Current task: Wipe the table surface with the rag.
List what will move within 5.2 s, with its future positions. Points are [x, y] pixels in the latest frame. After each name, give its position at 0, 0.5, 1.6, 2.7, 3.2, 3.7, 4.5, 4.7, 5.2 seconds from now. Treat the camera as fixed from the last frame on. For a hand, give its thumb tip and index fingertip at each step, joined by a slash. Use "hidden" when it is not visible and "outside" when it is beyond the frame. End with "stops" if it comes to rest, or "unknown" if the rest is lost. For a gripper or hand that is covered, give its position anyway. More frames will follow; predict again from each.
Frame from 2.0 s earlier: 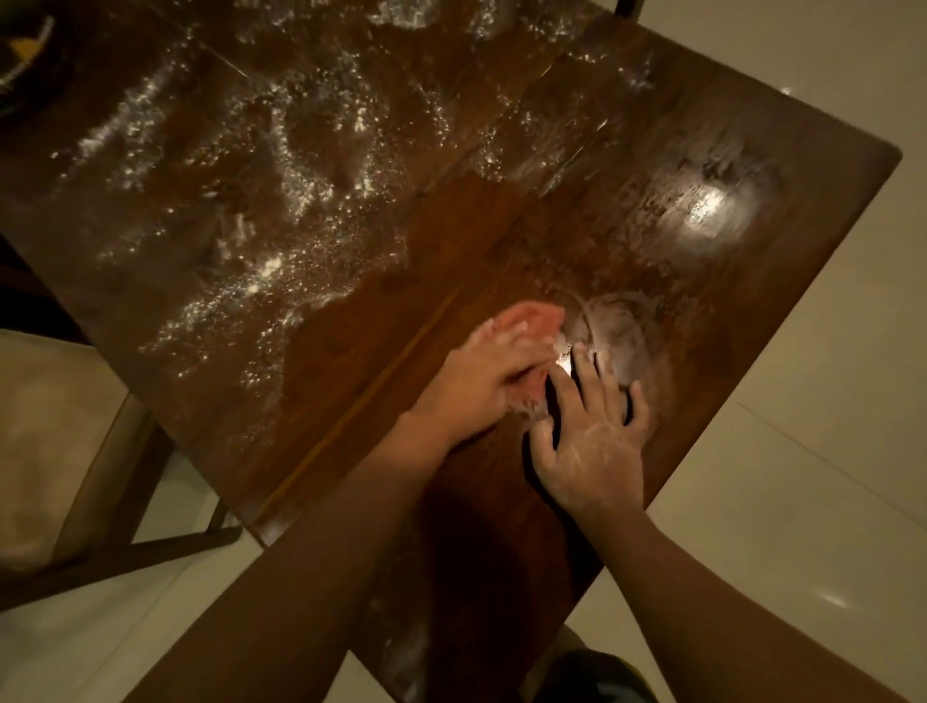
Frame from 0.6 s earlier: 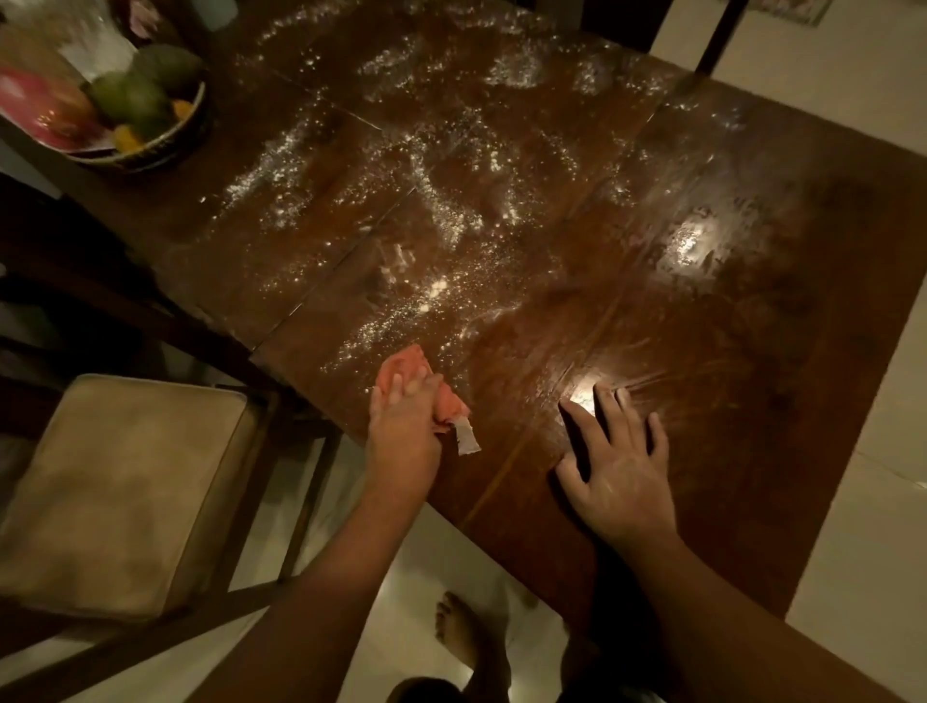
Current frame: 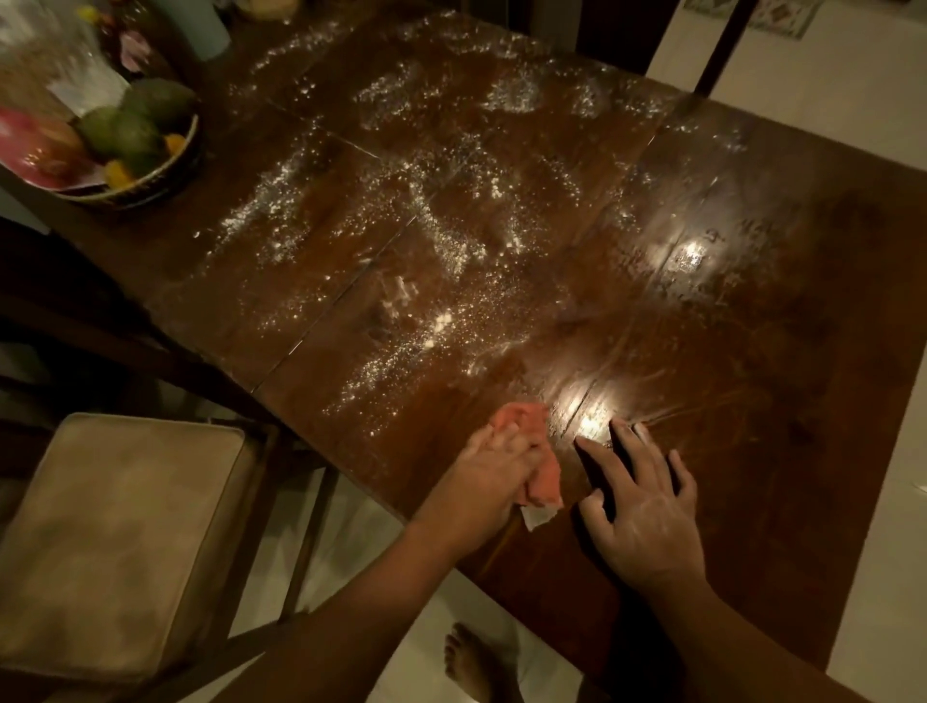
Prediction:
pink-orange rag: [527, 452] [539, 415] [537, 288] [563, 300] [614, 279] [692, 219] [623, 159] [691, 132] [618, 98]
left hand: [518, 473]/[540, 435] [542, 434]/[557, 396] [543, 301]/[552, 285] [575, 317]/[560, 279] [635, 291]/[609, 259] [703, 237]/[703, 210] [641, 171]/[624, 136] [687, 158]/[693, 105] [635, 113]/[620, 87]
right hand: [597, 495]/[584, 443] [598, 486]/[599, 423] [606, 463]/[615, 410] [657, 455]/[640, 401] [807, 273]/[788, 237] [822, 238]/[795, 211] [812, 215]/[789, 186] [812, 216]/[788, 188] [807, 224]/[786, 190]

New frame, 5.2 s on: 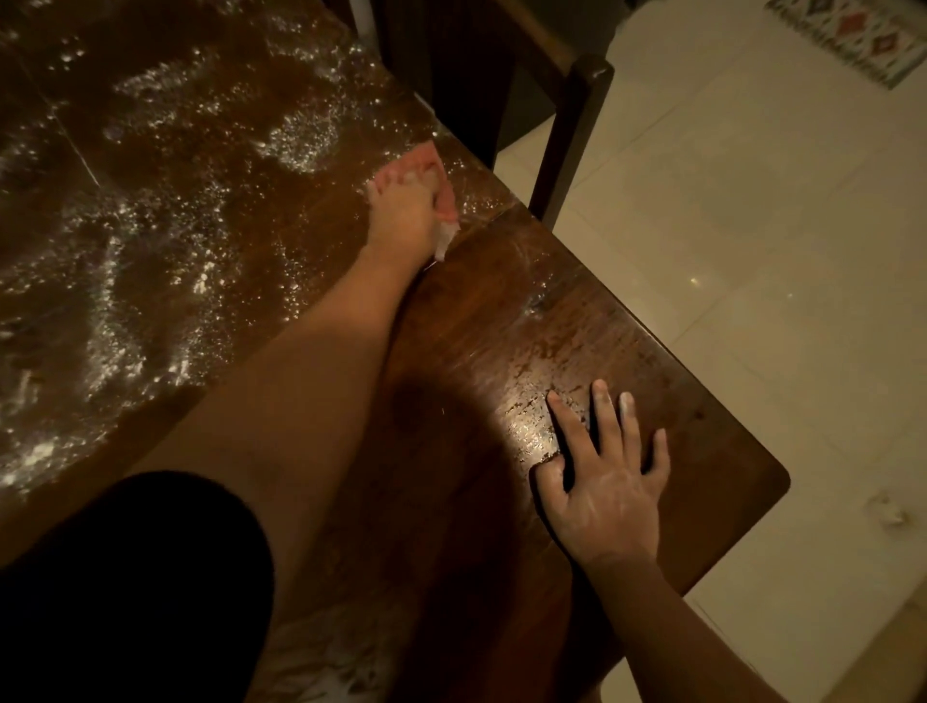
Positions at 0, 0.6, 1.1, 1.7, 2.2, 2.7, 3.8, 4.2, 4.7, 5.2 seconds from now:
pink-orange rag: [420, 188] [489, 215] [454, 207] [454, 166] [427, 133] [391, 143] [291, 439] [280, 537] [259, 317] [209, 320]
left hand: [436, 216]/[434, 170] [497, 246]/[512, 200] [449, 230]/[470, 185] [460, 185]/[476, 149] [429, 162]/[444, 114] [395, 164]/[404, 124] [309, 479]/[306, 419] [319, 557]/[300, 494] [311, 321]/[273, 280] [231, 336]/[232, 311]
right hand: [557, 457]/[560, 397] [558, 454]/[562, 397] [556, 457]/[561, 397] [558, 455]/[562, 398] [556, 458]/[560, 399] [558, 456]/[560, 397] [543, 469]/[550, 401] [488, 498]/[467, 425] [422, 432]/[381, 384] [425, 421]/[388, 382]

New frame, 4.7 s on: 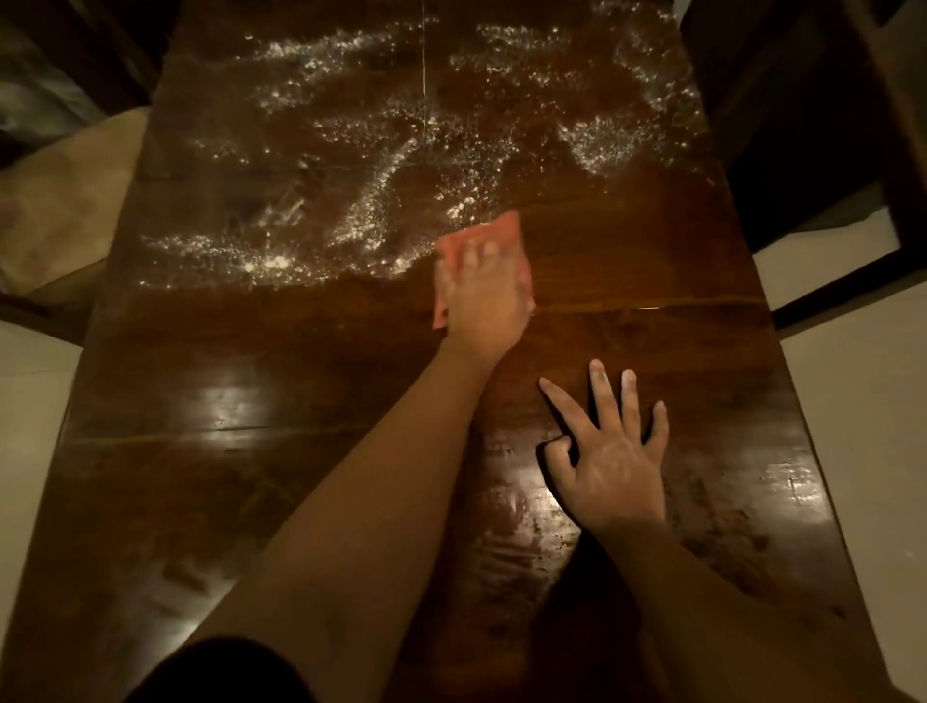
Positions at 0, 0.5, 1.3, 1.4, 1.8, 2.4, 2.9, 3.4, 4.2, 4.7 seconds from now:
pink-orange rag: [482, 262] [450, 242] [422, 194] [428, 176] [494, 207] [480, 197] [425, 276] [455, 333] [179, 358] [123, 279]
left hand: [519, 291]/[512, 241] [460, 265]/[468, 245] [434, 207]/[430, 183] [448, 188]/[440, 153] [500, 209]/[515, 189] [478, 223]/[500, 193] [402, 310]/[449, 287] [445, 368]/[490, 331] [228, 371]/[212, 334] [158, 282]/[136, 256]
right hand: [560, 440]/[550, 378] [567, 433]/[555, 381] [568, 435]/[554, 381] [567, 433]/[554, 379] [567, 437]/[553, 382] [562, 435]/[555, 381] [563, 438]/[553, 383] [565, 437]/[551, 385] [393, 413]/[371, 359] [390, 406]/[364, 354]

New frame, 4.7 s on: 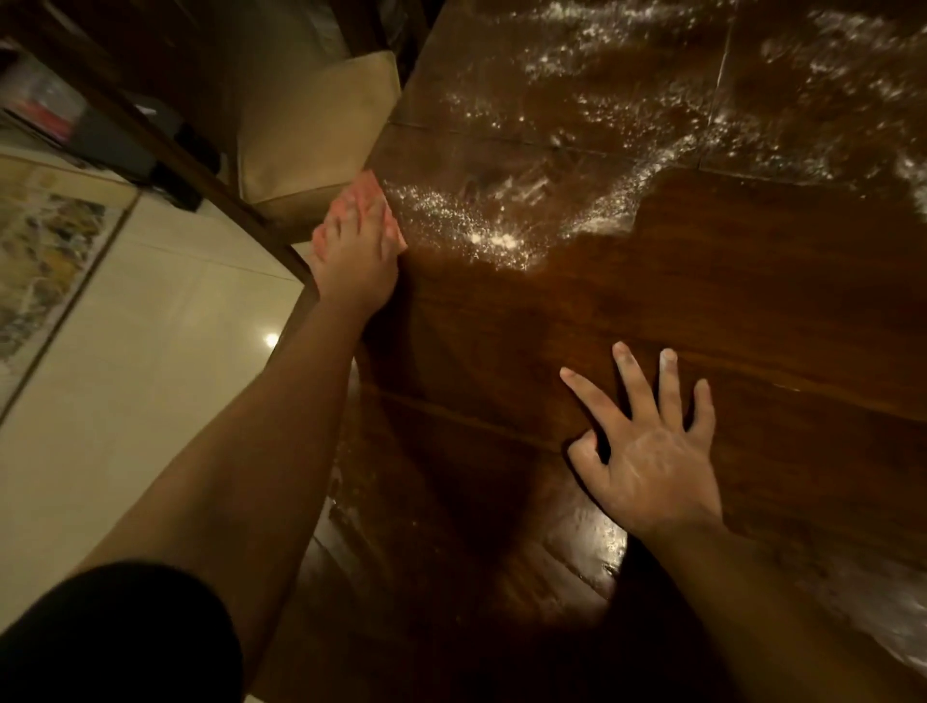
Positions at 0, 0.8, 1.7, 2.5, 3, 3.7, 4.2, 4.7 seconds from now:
pink-orange rag: [359, 217] [404, 163] [401, 174] [540, 153] [617, 155] [678, 231] [536, 235] [408, 206]
left hand: [388, 229]/[374, 198] [436, 174]/[441, 146] [413, 195]/[436, 162] [540, 181]/[574, 134] [628, 171]/[656, 143] [646, 254]/[694, 251] [511, 256]/[548, 256] [423, 240]/[448, 192]
right hand: [586, 434]/[574, 368] [596, 425]/[574, 369] [608, 420]/[581, 368] [609, 416]/[582, 368] [608, 412]/[583, 365] stops

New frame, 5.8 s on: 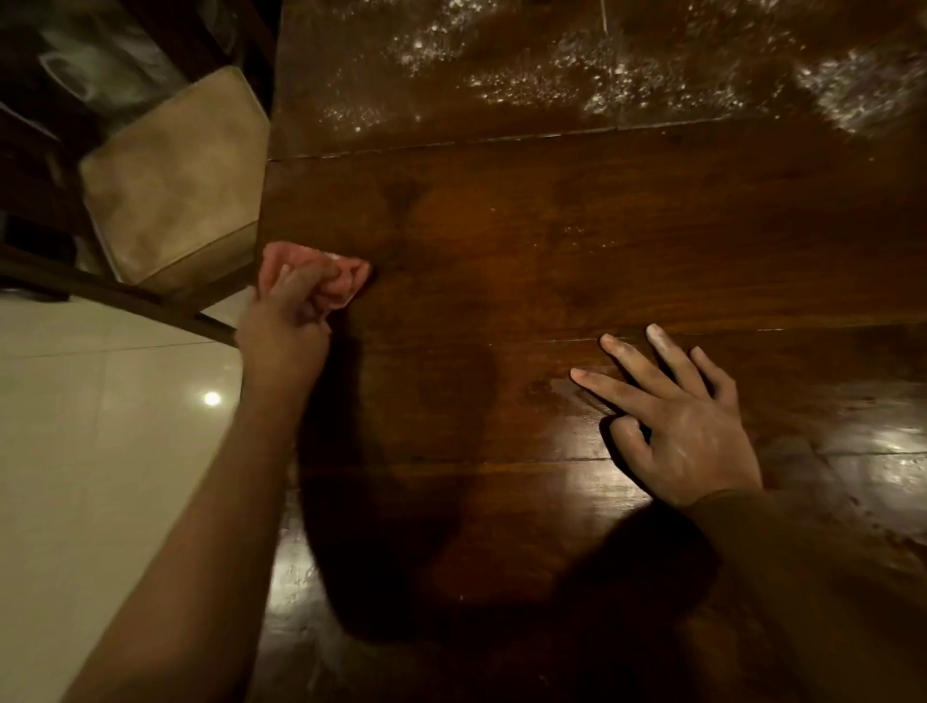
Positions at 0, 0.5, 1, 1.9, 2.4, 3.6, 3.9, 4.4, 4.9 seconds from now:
pink-orange rag: [311, 277] [417, 250] [581, 234] [696, 182] [568, 256] [276, 481] [496, 624] [679, 634] [349, 671]
left hand: [311, 321]/[335, 266] [435, 279]/[434, 228] [560, 269]/[602, 244] [674, 218]/[743, 193] [547, 298]/[597, 269] [291, 521]/[315, 456] [483, 679]/[553, 650] [709, 683]/[728, 607] outside/[408, 641]
right hand: [620, 410]/[580, 368] [619, 413]/[577, 369] [619, 416]/[577, 371] [641, 386]/[641, 317] [644, 382]/[641, 317] [612, 496]/[608, 423] [612, 607]/[585, 537] outside outside/[707, 664]

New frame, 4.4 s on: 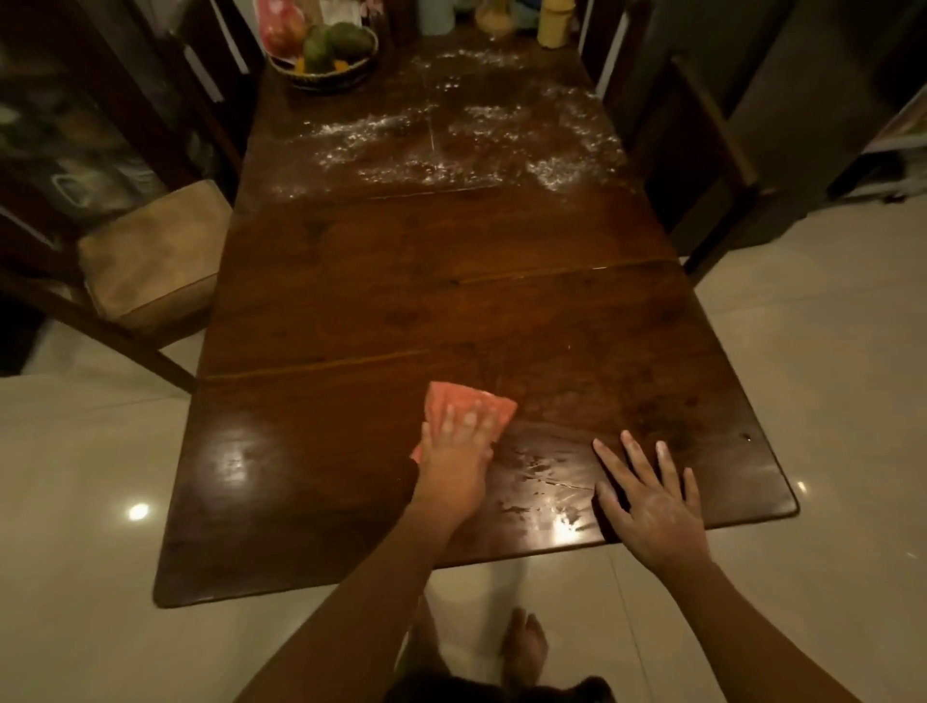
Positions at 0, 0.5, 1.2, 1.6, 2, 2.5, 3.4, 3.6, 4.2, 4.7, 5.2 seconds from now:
pink-orange rag: [463, 416] [269, 467] [242, 397] [255, 311] [270, 254] [222, 232] [315, 191] [295, 204] [307, 180] [294, 156] [309, 138]
left hand: [481, 440]/[488, 398] [283, 507]/[308, 446] [239, 427]/[265, 379] [262, 333]/[278, 297] [284, 270]/[299, 254] [227, 216]/[238, 221] [264, 150]/[281, 137] [264, 151]/[282, 129] [265, 157]/[288, 132] [268, 155]/[290, 134] [272, 124]/[284, 102]
right hand: [604, 482]/[601, 441] [487, 487]/[485, 439] [282, 496]/[274, 454] [292, 455]/[301, 408] [294, 432]/[302, 412] [231, 237]/[247, 222] [281, 190]/[307, 184] [273, 213]/[280, 205] [292, 192]/[299, 177] [272, 164]/[284, 153] [288, 144]/[306, 134]

